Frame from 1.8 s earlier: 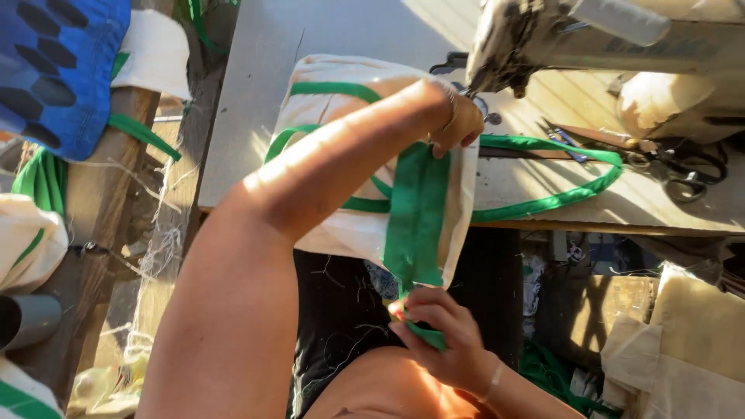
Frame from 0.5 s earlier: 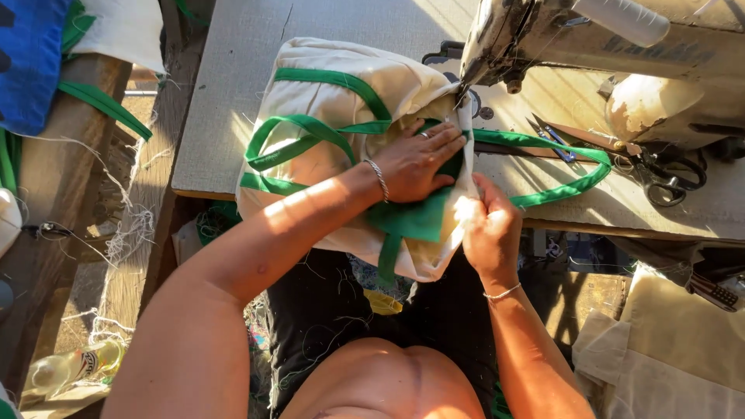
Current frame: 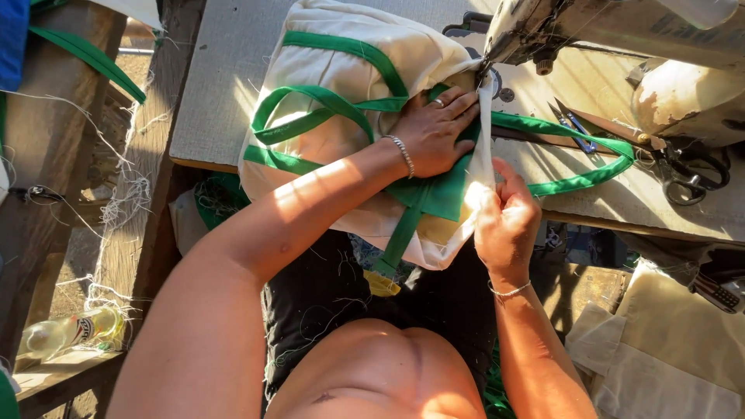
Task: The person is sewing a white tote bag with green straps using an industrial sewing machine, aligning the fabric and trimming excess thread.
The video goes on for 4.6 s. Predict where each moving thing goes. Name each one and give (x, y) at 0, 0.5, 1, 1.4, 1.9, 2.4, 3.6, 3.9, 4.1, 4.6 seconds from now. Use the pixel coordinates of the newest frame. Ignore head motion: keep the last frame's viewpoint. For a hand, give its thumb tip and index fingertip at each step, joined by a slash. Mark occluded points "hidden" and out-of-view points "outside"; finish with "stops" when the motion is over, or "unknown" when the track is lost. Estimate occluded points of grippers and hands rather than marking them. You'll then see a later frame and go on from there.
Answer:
white tote bag with green straps: (363, 130) (359, 129) (356, 129) (357, 130) (358, 131) (362, 125) (391, 117) (386, 120) (374, 127) (393, 111)
left hand: (472, 144)/(482, 106) (474, 138)/(476, 101) (466, 161)/(476, 118) (472, 138)/(475, 98) (462, 143)/(470, 106) (461, 144)/(471, 106) (463, 131)/(479, 110) (462, 135)/(479, 110) (457, 135)/(470, 111) (452, 258)/(461, 214)
right hand: (491, 192)/(493, 164) (480, 202)/(486, 170) (479, 203)/(484, 170) (474, 202)/(482, 170) (458, 204)/(456, 185) (454, 176)/(462, 150) (464, 173)/(470, 141) (458, 176)/(467, 140) (457, 169)/(463, 136) (488, 164)/(496, 142)

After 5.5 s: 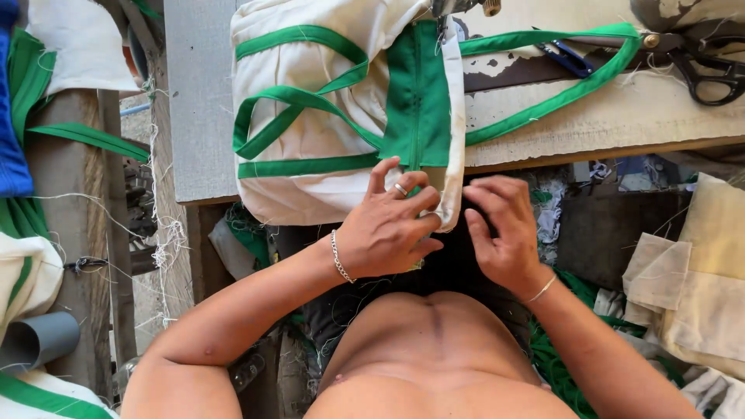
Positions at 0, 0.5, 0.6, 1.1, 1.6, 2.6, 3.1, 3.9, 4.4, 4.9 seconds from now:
white tote bag with green straps: (347, 111) (351, 108) (350, 112) (344, 114) (331, 128) (349, 118) (352, 110) (355, 110) (350, 111) (347, 113)
left hand: (444, 245)/(424, 228) (430, 227)/(425, 231) (429, 237)/(428, 238) (429, 242)/(420, 235) (458, 237)/(460, 220) (425, 212)/(437, 181) (452, 157)/(452, 129) (451, 176)/(455, 133) (422, 182)/(443, 151) (483, 191)/(514, 165)
right hand: (470, 209)/(467, 188) (446, 218)/(447, 218) (445, 213)/(444, 213) (430, 211)/(429, 210) (439, 244)/(437, 239) (456, 245)/(442, 236) (450, 236)/(438, 221) (452, 232)/(447, 228) (439, 241)/(435, 227) (437, 234)/(431, 224)

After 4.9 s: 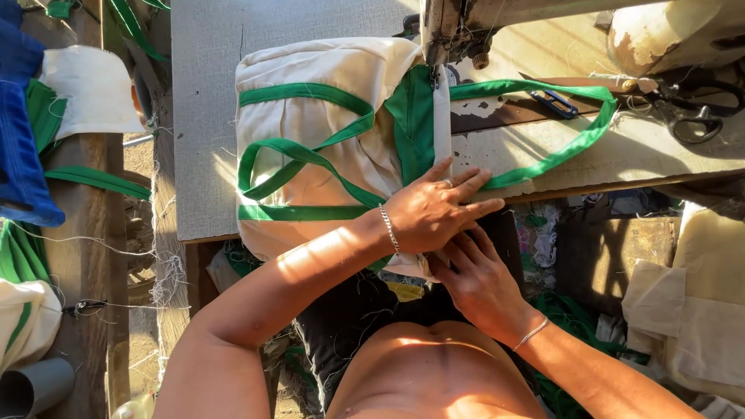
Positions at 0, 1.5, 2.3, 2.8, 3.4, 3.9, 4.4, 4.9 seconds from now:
white tote bag with green straps: (343, 151) (345, 155) (345, 154) (345, 151) (346, 151) (351, 150) (356, 128) (355, 120)
left hand: (475, 224)/(503, 199) (404, 247)/(430, 215) (402, 233)/(437, 221) (423, 241)/(440, 209) (423, 244)/(438, 203) (426, 243)/(442, 206) (427, 216)/(444, 179) (428, 207)/(445, 171)
right hand: (432, 266)/(425, 256) (437, 273)/(431, 260) (444, 271)/(437, 260) (442, 271)/(436, 257) (454, 271)/(436, 255) (462, 273)/(438, 250) (460, 243)/(441, 221) (464, 233)/(446, 212)

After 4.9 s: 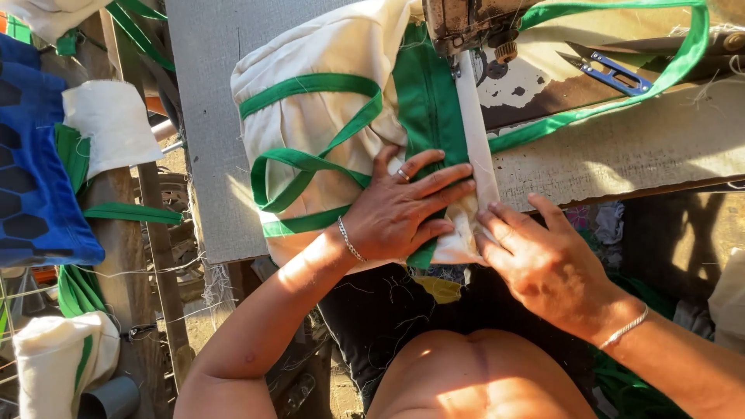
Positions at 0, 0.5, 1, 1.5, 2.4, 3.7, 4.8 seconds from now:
white tote bag with green straps: (363, 134) (356, 118) (341, 80) (345, 80) (346, 70) (333, 139) (328, 123)
left hand: (455, 226)/(472, 182) (452, 197)/(470, 155) (442, 130)/(456, 98) (426, 10)/outside (433, 43)/(414, 3) (396, 196)/(398, 188) (460, 216)/(446, 205)
right hand: (499, 256)/(476, 231) (493, 215)/(474, 210) (466, 150)/(462, 142) (452, 141)/(452, 138) (445, 142)/(453, 132) (448, 247)/(447, 241) (451, 183)/(449, 185)

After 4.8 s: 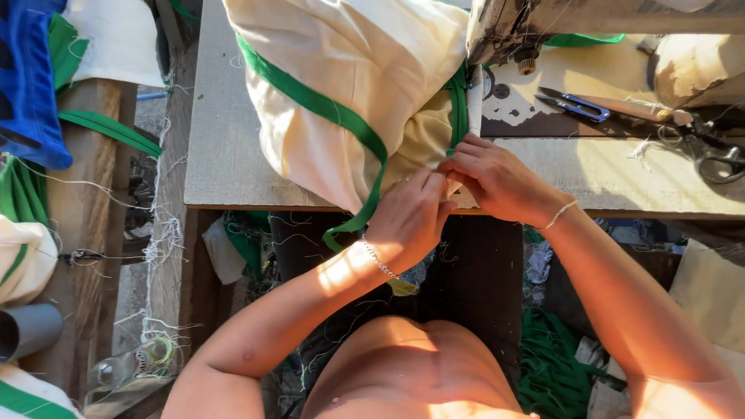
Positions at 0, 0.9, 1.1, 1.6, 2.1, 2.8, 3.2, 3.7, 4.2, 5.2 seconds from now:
white tote bag with green straps: (355, 93) (354, 109) (352, 113) (357, 119) (354, 119) (353, 117) (350, 123) (351, 122) (356, 118) (353, 64)
left hand: (452, 202)/(442, 190) (441, 197)/(441, 175) (437, 203)/(460, 172) (461, 209)/(463, 170) (447, 222)/(464, 195) (447, 219)/(469, 180) (449, 218)/(460, 182) (456, 214)/(465, 178) (454, 223)/(463, 180) (435, 149)/(466, 123)
right hand: (447, 175)/(445, 176) (470, 217)/(452, 208) (461, 220)/(442, 207) (469, 218)/(445, 201) (462, 219)/(444, 206) (467, 221)/(448, 205) (469, 219)/(453, 208) (472, 220)/(459, 211) (473, 224)/(459, 210) (467, 163)/(459, 148)

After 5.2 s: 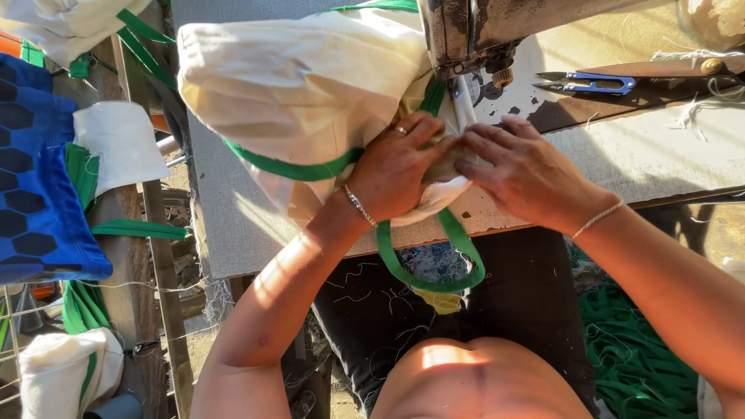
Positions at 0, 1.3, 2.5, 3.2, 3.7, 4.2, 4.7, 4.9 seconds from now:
white tote bag with green straps: (320, 107) (308, 48) (315, 147) (344, 193) (340, 211) (328, 198) (328, 185) (327, 189)
left hand: (432, 167)/(458, 130) (405, 88)/(349, 73) (337, 293)/(287, 257) (322, 127)/(317, 136) (450, 251)/(416, 188) (412, 136)/(400, 124) (453, 187)/(449, 176) (470, 214)/(455, 192)
right hand: (470, 175)/(456, 162) (463, 126)/(459, 119) (549, 126)/(559, 124) (456, 258)/(442, 256) (420, 290)/(423, 280) (454, 202)/(464, 183) (456, 205)/(459, 170) (463, 205)/(466, 181)

